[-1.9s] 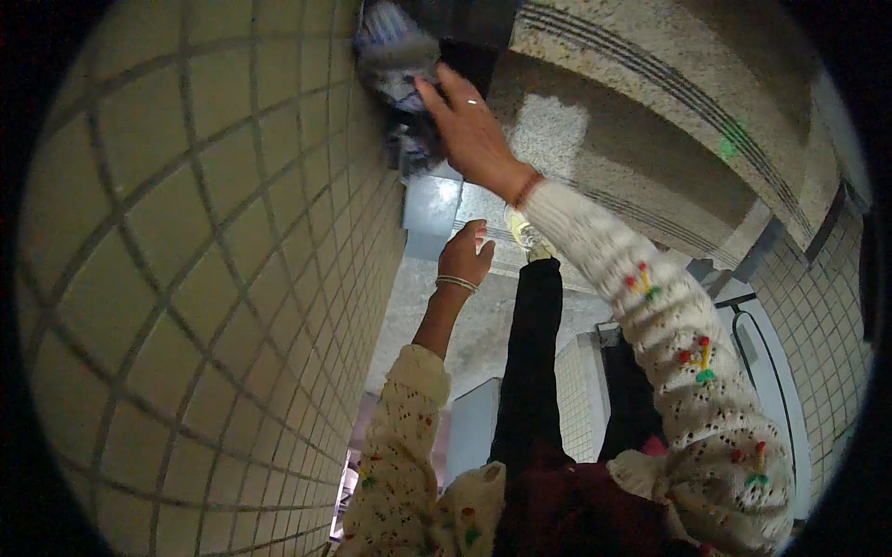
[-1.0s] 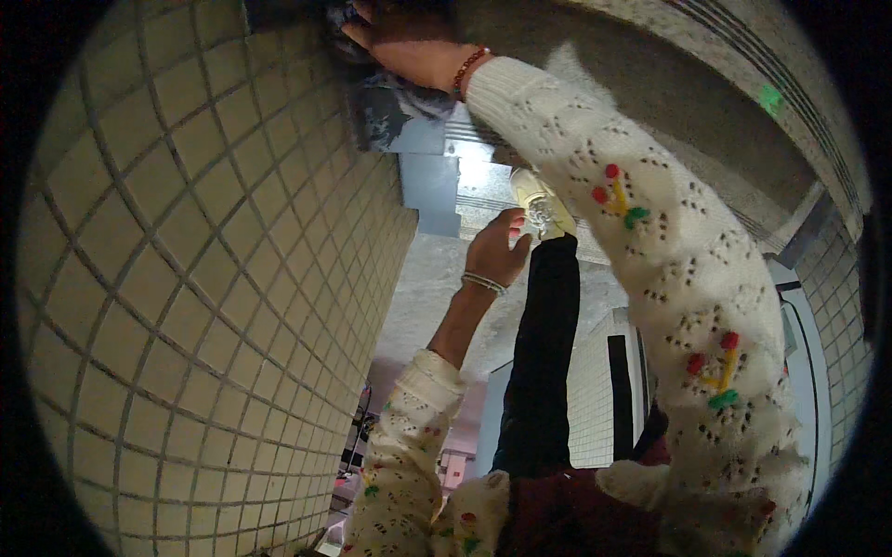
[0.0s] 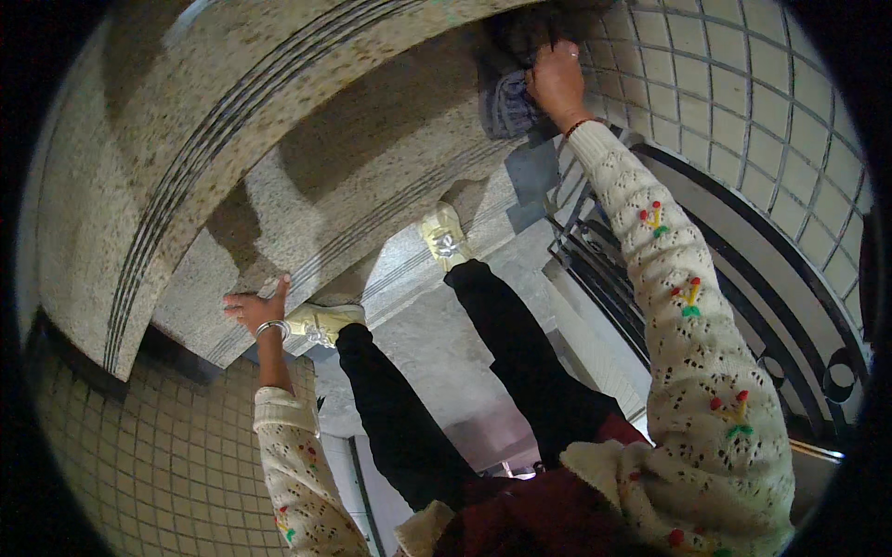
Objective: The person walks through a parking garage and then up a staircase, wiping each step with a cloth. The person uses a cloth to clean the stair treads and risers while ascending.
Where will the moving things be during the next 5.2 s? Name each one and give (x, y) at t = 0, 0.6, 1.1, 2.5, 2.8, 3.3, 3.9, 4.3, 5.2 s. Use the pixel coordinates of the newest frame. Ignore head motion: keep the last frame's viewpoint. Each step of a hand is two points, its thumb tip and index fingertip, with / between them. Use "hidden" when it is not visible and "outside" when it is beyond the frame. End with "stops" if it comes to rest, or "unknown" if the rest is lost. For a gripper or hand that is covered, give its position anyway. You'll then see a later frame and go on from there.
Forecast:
blue-gray cleaning cloth: (513, 84) (570, 96) (537, 87) (158, 311) (181, 344) (235, 284) (457, 66) (646, 42) (512, 108)
left hand: (287, 277)/(223, 297) (278, 274)/(213, 296) (278, 263)/(210, 286) (360, 363)/(342, 355) (371, 361)/(353, 351) (334, 387)/(317, 380) (263, 222)/(176, 238) (246, 229)/(154, 237) (237, 211)/(139, 224)
right hand: (537, 62)/(532, 29) (591, 110)/(602, 66) (555, 84)/(557, 49) (125, 308)/(116, 301) (185, 331)/(185, 356) (249, 279)/(212, 290) (501, 68)/(467, 29) (665, 51)/(675, 19) (473, 128)/(474, 101)

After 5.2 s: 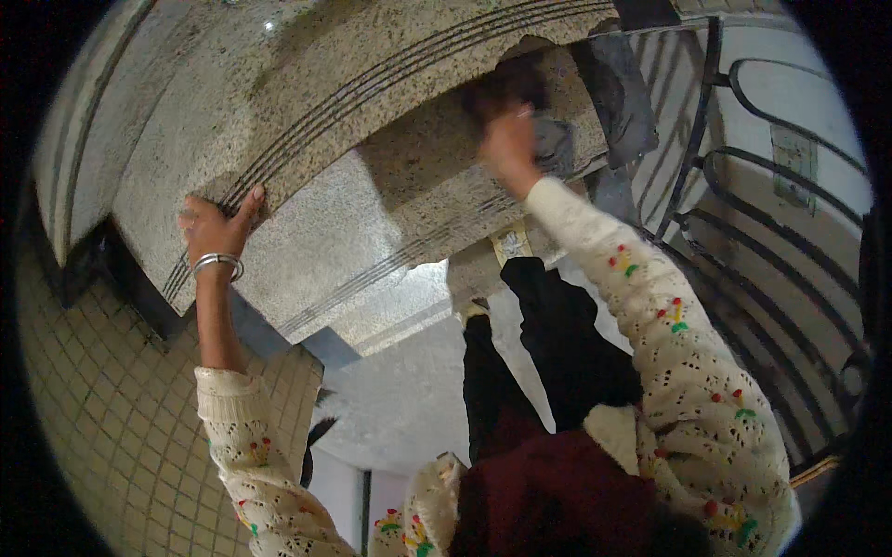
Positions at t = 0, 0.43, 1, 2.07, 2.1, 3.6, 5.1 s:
blue-gray cleaning cloth: (519, 107) (346, 189) (456, 124) (538, 99) (527, 105) hidden (312, 288)
left hand: (257, 193)/(188, 198) (273, 261)/(211, 250) (351, 268)/(290, 247) (323, 285)/(263, 257) (323, 284)/(263, 256) (394, 378)/(368, 365) (428, 361)/(415, 345)
right hand: (484, 131)/(480, 105) (363, 207)/(335, 204) (431, 164)/(410, 147) (530, 130)/(520, 115) (524, 134)/(512, 122) (261, 237)/(264, 226) (321, 295)/(301, 298)

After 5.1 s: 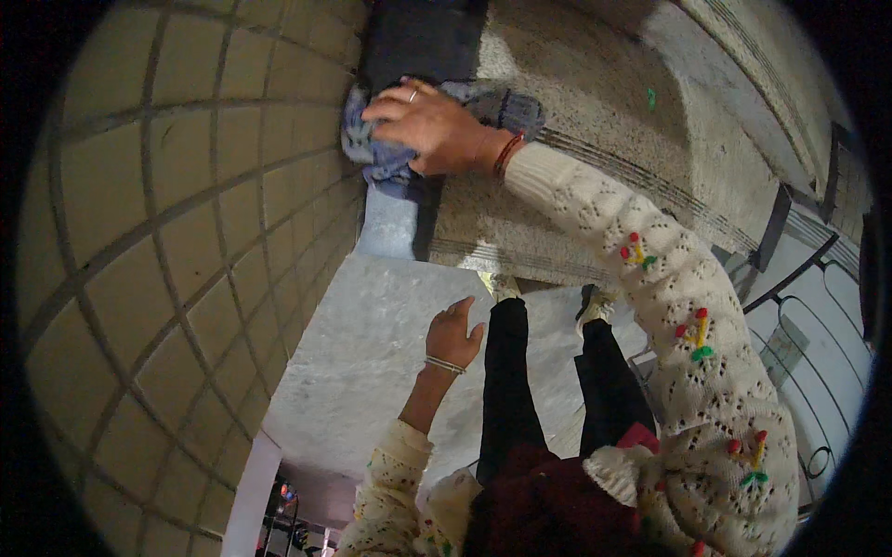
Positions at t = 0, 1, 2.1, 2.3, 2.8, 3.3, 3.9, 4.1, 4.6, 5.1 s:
blue-gray cleaning cloth: (411, 125) (546, 218) (639, 269) (688, 269) (660, 248) (700, 227) (516, 179) (411, 170) (408, 224) (525, 245)
left hand: (481, 326)/(471, 297) (555, 326)/(556, 298) (601, 342)/(611, 321) (594, 338)/(603, 316) (598, 353)/(607, 331) (592, 354)/(593, 332) (503, 356)/(497, 331) (455, 362)/(446, 339) (468, 369)/(459, 346) (469, 375)/(458, 355)
right hand: (416, 146)/(380, 130) (548, 235)/(538, 211) (642, 276)/(643, 264) (681, 290)/(696, 276) (650, 263)/(654, 250) (698, 245)/(706, 240) (496, 207)/(493, 186) (383, 186)/(372, 164) (434, 264)/(417, 270) (519, 255)/(505, 245)

